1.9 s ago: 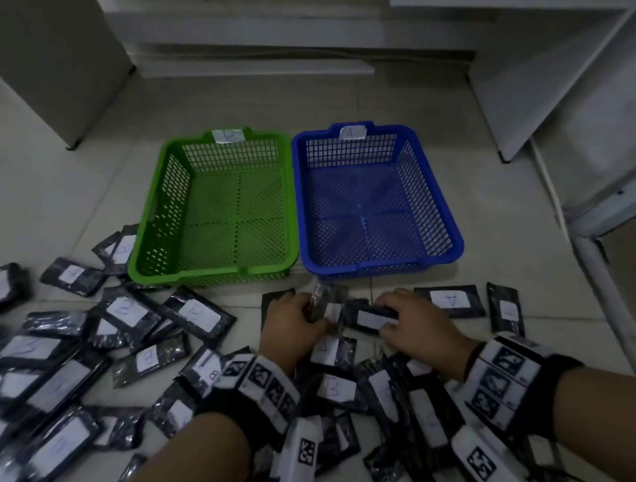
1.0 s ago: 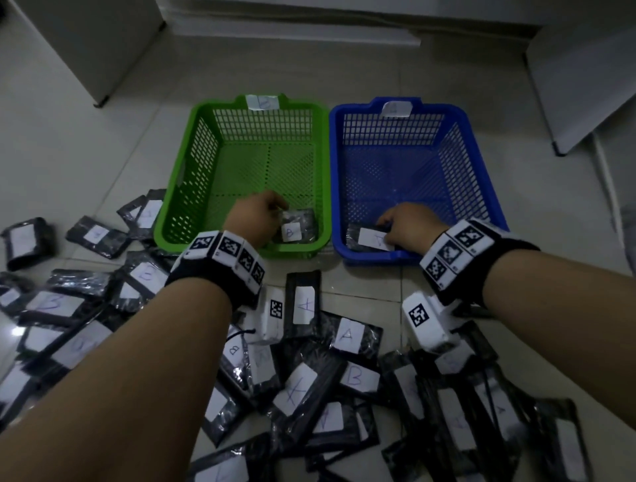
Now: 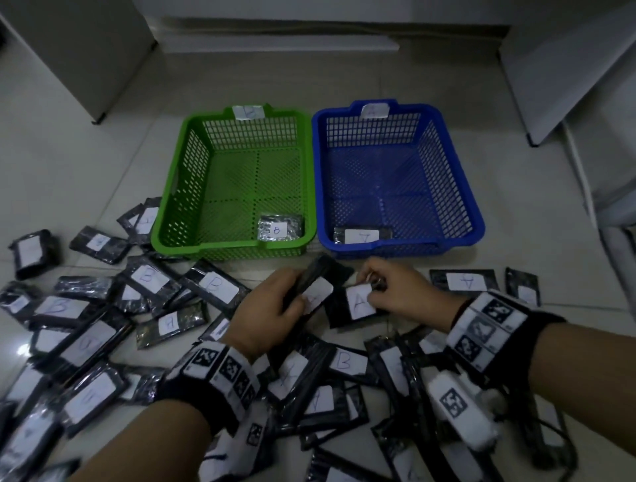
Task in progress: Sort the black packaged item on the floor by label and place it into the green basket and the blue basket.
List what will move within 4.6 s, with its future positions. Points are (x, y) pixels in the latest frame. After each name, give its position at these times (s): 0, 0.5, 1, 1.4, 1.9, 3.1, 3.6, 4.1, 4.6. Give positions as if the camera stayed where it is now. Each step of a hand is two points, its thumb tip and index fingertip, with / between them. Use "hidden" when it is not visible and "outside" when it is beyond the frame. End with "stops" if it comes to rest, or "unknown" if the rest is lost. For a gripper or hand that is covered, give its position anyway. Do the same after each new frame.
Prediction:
long black packet labeled A: (316, 290) (376, 179) (385, 226) (381, 236) (381, 236) hidden hidden hidden hidden
short black packet labeled A: (356, 302) (452, 177) (416, 232) stops
black packet labeled A: (464, 282) (464, 282) (464, 282) (492, 283) (481, 286) hidden (369, 233) stops
small shiny black packet labeled B: (523, 288) (527, 291) (532, 293) (535, 295) (523, 290) (302, 201) (266, 232) (266, 232) hidden
black packet labeled B: (217, 286) (217, 286) (217, 286) (217, 286) (217, 286) hidden (222, 288) (224, 295) (218, 250)
black packet labeled B: hidden hidden hidden hidden hidden hidden (255, 354) (254, 353) (275, 222)
left hand: (308, 296)/(311, 275) (353, 190)/(350, 169) (361, 222)/(369, 222) (471, 285)/(478, 273) (464, 294)/(468, 272) (246, 253)/(239, 241) (225, 294)/(203, 275) (203, 285)/(188, 269) (174, 247)/(172, 227)
right hand: (371, 293)/(364, 282) (477, 180)/(475, 165) (442, 215)/(425, 208) (528, 294)/(529, 265) (512, 306)/(537, 270) (319, 202)/(308, 183) (281, 254)/(266, 255) (252, 366)/(252, 326) (287, 213)/(279, 193)

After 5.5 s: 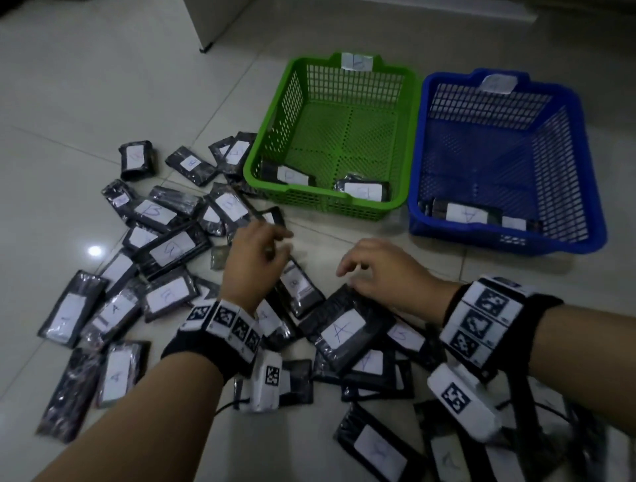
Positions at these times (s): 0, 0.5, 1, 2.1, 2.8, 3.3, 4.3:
large black packet labeled A: (344, 327) (346, 295) (425, 181) (452, 181) stops
black packet with barcode label B: (296, 285) (297, 289) (360, 265) (478, 211) (458, 209) stops
black packet labeled B: hidden hidden hidden (461, 355) (466, 344) (515, 272) (308, 163)
black packet labeled B: (499, 343) (499, 343) (499, 343) (499, 343) (497, 341) (553, 263) (355, 142)
left hand: (290, 245)/(290, 235) (304, 308)/(298, 271) (358, 273)/(358, 252) (462, 211)/(474, 214) (465, 351)/(461, 322) (494, 221)/(505, 207) (282, 150)/(293, 137)
right hand: (347, 283)/(335, 272) (365, 314)/(364, 287) (459, 188)/(461, 166) (573, 208)/(554, 196) (520, 353)/(517, 321) (584, 258)/(576, 249) (375, 136)/(368, 124)

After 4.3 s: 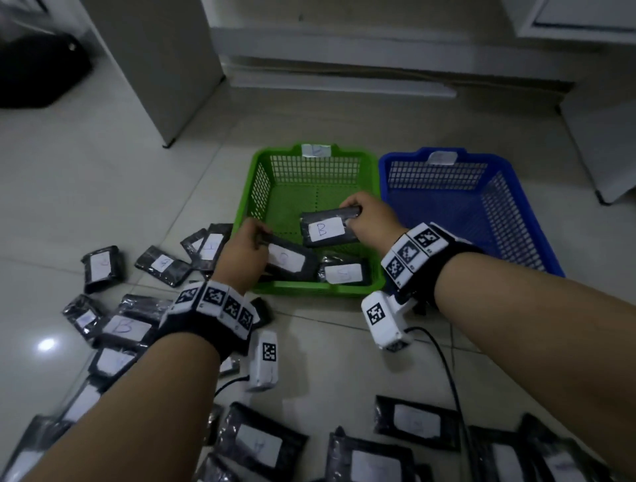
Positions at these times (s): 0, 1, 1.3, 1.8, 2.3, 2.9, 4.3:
black packet labeled B: (417, 421) (417, 421) (427, 421) (424, 375) (356, 244) (355, 264) (380, 271)
black packet labeled A: outside outside (510, 472) (504, 393) (446, 257) (421, 264) (421, 264)
black packet with barcode label A: outside outside hidden hidden hidden hidden (564, 450)
left hand: (260, 248)/(269, 233) (451, 355)/(463, 355) (420, 442)/(424, 395) (413, 371)/(419, 358) (334, 252)/(338, 246) (354, 265)/(360, 261) (546, 478)/(514, 433)
right hand: (348, 222)/(339, 212) (542, 438)/(524, 412) outside/(525, 453) (513, 407)/(517, 393) (448, 274)/(466, 259) (473, 315)/(461, 293) (599, 480)/(598, 474)

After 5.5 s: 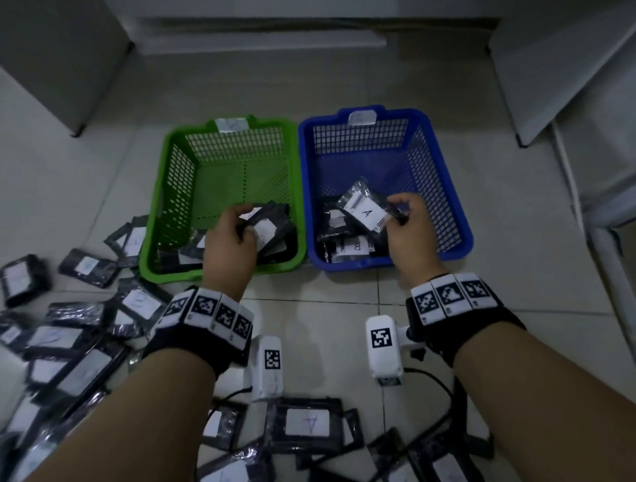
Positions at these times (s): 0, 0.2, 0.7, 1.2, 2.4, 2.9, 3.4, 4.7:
black packet with barcode label B: (352, 245) (352, 245) (355, 253) (366, 218) (272, 212) stops
black packet with barcode label A: (366, 209) (374, 211) (375, 220) stops
wide black packet labeled A: (306, 422) (306, 422) (306, 422) (306, 422) (306, 422) (307, 418) (276, 381) (375, 220)
black packet labeled B: (347, 433) (347, 433) (347, 433) (347, 433) (347, 433) (347, 433) (326, 408) (269, 256)
left hand: (246, 230)/(252, 210) (255, 225)/(263, 212) (252, 233)/(263, 217) (267, 231)/(254, 210) (254, 292)/(242, 272) (313, 443)/(297, 392) (264, 369)/(266, 363) (364, 241)/(363, 208)
right hand: (390, 217)/(390, 201) (395, 219)/(391, 200) (359, 257)/(376, 237) (382, 210)/(381, 200) (332, 290)/(313, 280) (360, 436)/(352, 400) (345, 417)/(350, 400) (448, 301)/(435, 266)

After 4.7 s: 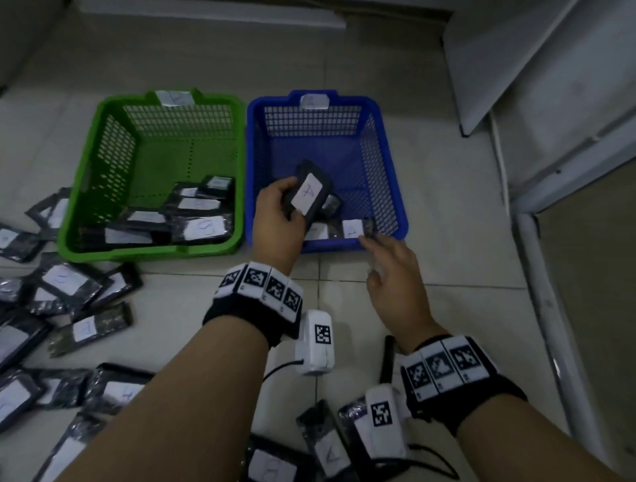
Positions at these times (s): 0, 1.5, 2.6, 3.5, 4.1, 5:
wide black packet labeled A: (308, 194) (328, 210) hidden hidden hidden hidden
black packet labeled A: hidden (378, 349) (324, 213) (324, 213) hidden hidden
shiny black packet labeled A: hidden (410, 345) (357, 207) stops
black packet labeled A: (328, 445) (328, 445) (328, 445) (330, 419) (272, 192) (275, 200)
wide black packet labeled A: (360, 427) (360, 427) (360, 427) (361, 383) (338, 184) (327, 200)
left hand: (298, 215)/(297, 182) (374, 354)/(362, 328) (291, 259)/(305, 246) (311, 427)/(308, 402) (271, 217)/(257, 195) (215, 352)/(229, 342)
right hand: (377, 274)/(366, 240) (410, 346)/(420, 339) (377, 256)/(360, 241) (361, 405)/(373, 385) (350, 202)/(364, 180) (300, 334)/(285, 314)

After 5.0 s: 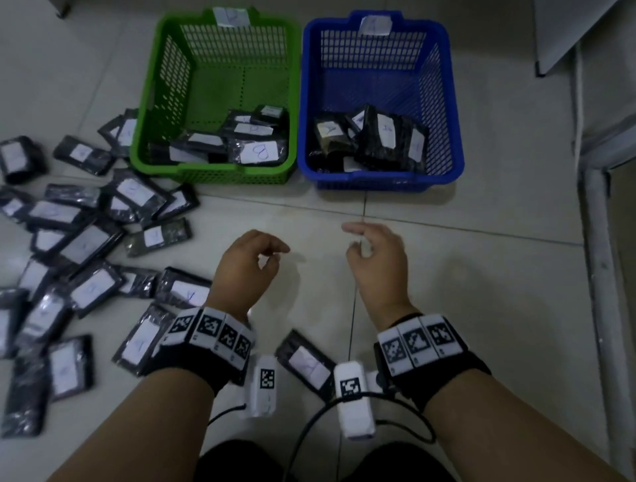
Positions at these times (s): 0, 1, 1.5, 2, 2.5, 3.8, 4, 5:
black packet labeled B: (308, 366) (281, 257) (258, 132) (258, 129) (259, 127) (259, 127) (259, 127) hidden
black packet labeled A: (187, 291) (221, 267) (211, 163) (276, 120) (340, 117) hidden hidden hidden
small black packet labeled A: (135, 282) (135, 282) (135, 282) (135, 282) (135, 282) (135, 272) (134, 235) (263, 110)
black packet labeled A: hidden (186, 306) hidden hidden hidden (163, 278) (167, 251) (292, 97)
left hand: (270, 263)/(284, 256) (192, 249)/(200, 255) (183, 168)/(168, 138) (273, 136)/(266, 108) (337, 125)/(332, 108) (135, 278)/(128, 256) (141, 244)/(132, 236) (258, 117)/(248, 99)
right hand: (349, 255)/(337, 235) (275, 227)/(278, 235) (263, 146)/(264, 116) (342, 157)/(336, 150) (369, 183)/(353, 170) (176, 284)/(190, 259) (183, 242)/(201, 227) (318, 108)/(327, 83)

